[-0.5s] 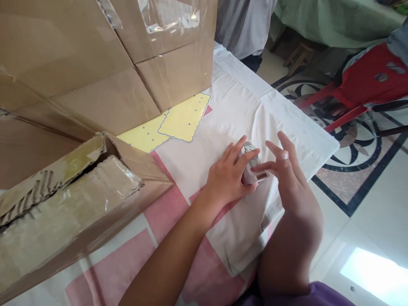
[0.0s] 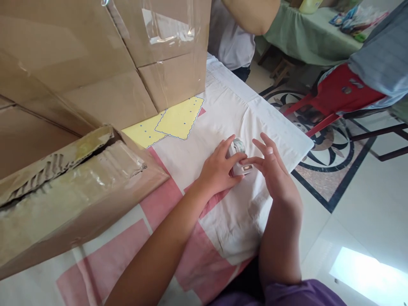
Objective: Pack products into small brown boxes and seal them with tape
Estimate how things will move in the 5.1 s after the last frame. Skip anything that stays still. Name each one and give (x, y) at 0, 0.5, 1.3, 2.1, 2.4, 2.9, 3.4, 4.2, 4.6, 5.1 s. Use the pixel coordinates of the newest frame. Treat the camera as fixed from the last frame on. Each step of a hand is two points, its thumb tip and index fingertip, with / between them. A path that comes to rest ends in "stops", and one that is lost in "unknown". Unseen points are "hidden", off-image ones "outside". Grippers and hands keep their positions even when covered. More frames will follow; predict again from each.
left hand: (240, 175)/(245, 158) (242, 176)/(242, 139) (242, 178)/(243, 139) (241, 177)/(241, 138) (242, 178)/(241, 137) (245, 176)/(241, 138) (240, 176)/(242, 138) stops
right hand: (267, 147)/(260, 134) (259, 147)/(256, 142) (247, 168)/(251, 150) (248, 188)/(251, 175) (259, 166)/(243, 185) (242, 174)/(245, 179) (247, 176)/(250, 182) (243, 185)/(244, 189) (249, 180)/(250, 187) (249, 175)/(250, 186)

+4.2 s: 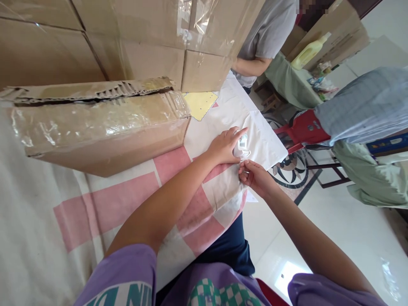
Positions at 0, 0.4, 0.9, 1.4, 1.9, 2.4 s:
strip of clear tape: (244, 161) (248, 158) (247, 159) (243, 160) (243, 162) (186, 185)
left hand: (240, 159)/(247, 130) (238, 160)/(247, 131) (239, 159)/(247, 131) (240, 157)/(252, 144) (244, 155)/(256, 133) (211, 182)/(184, 186)
right hand: (243, 160)/(242, 166) (249, 157)/(248, 163) (249, 154)/(248, 163) (242, 156)/(240, 166) (239, 160)/(237, 172) (183, 184)/(183, 194)

